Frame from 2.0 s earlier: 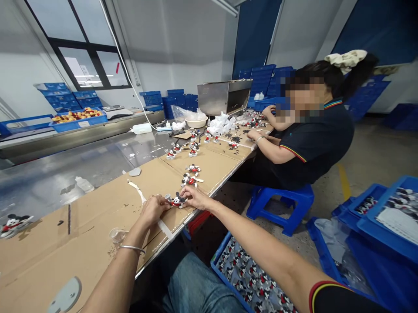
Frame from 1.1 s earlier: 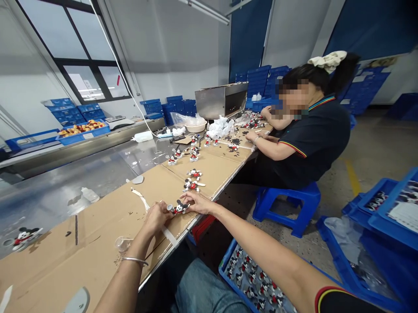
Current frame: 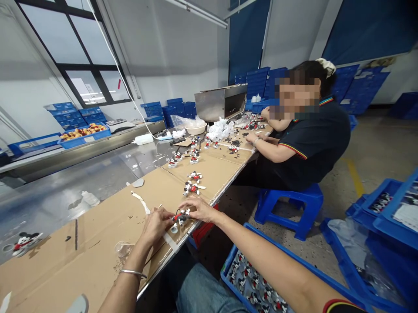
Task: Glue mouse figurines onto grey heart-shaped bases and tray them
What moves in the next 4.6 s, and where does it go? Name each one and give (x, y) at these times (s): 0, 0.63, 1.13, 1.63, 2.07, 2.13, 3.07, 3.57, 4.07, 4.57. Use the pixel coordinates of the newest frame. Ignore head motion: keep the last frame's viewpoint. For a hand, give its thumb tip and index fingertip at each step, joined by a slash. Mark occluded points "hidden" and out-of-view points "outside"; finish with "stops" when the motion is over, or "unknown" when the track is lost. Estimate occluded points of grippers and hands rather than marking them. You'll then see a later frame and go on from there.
mouse figurine on grey heart base: (181, 217) (180, 210) (180, 211) (181, 212) (180, 213) (180, 213) (180, 213) (167, 206) stops
left hand: (172, 218)/(175, 217) (174, 218)/(174, 218) (174, 218)/(174, 219) (175, 219)/(174, 216) (174, 218)/(173, 218) (174, 218)/(173, 218) (173, 218)/(173, 218) (164, 209)/(159, 209) stops
right hand: (187, 215)/(179, 208) (182, 215)/(181, 205) (184, 216)/(182, 203) (184, 218)/(183, 207) (184, 219)/(182, 205) (184, 219)/(182, 206) (184, 219)/(183, 205) (172, 213)/(173, 200) stops

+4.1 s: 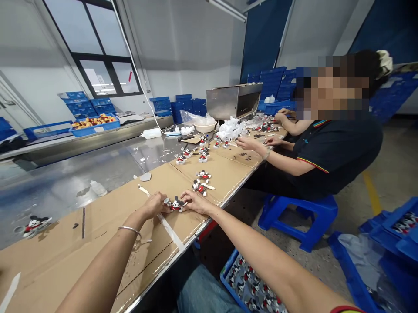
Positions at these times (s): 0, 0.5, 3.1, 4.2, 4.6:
mouse figurine on grey heart base: (175, 205) (177, 205) (192, 190) (182, 206) (183, 207)
right hand: (181, 212)/(181, 199) (180, 211)/(180, 200) (202, 202)/(198, 202) (187, 208)/(188, 199) (187, 212)/(188, 200)

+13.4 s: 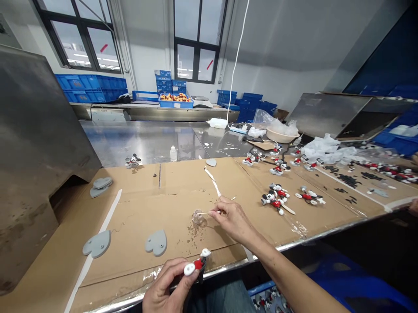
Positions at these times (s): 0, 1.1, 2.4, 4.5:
thin wooden glue stick: (205, 213) (207, 270) (207, 213) (206, 215)
right hand: (212, 211)/(212, 217) (219, 263)/(219, 273) (215, 211)/(215, 218) (212, 213)/(214, 220)

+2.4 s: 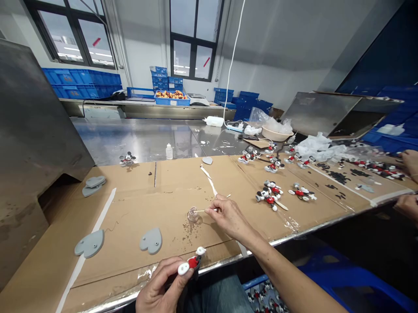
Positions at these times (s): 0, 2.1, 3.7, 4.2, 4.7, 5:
mouse figurine with red shorts: (192, 263) hidden hidden hidden (179, 272) (180, 274)
thin wooden glue stick: (202, 210) (201, 212) (202, 210) (202, 247) (203, 252) (202, 254)
right hand: (210, 208)/(210, 215) (207, 210)/(209, 217) (209, 209)/(209, 214) (210, 242)/(212, 248) (209, 248)/(209, 255) (208, 250)/(210, 257)

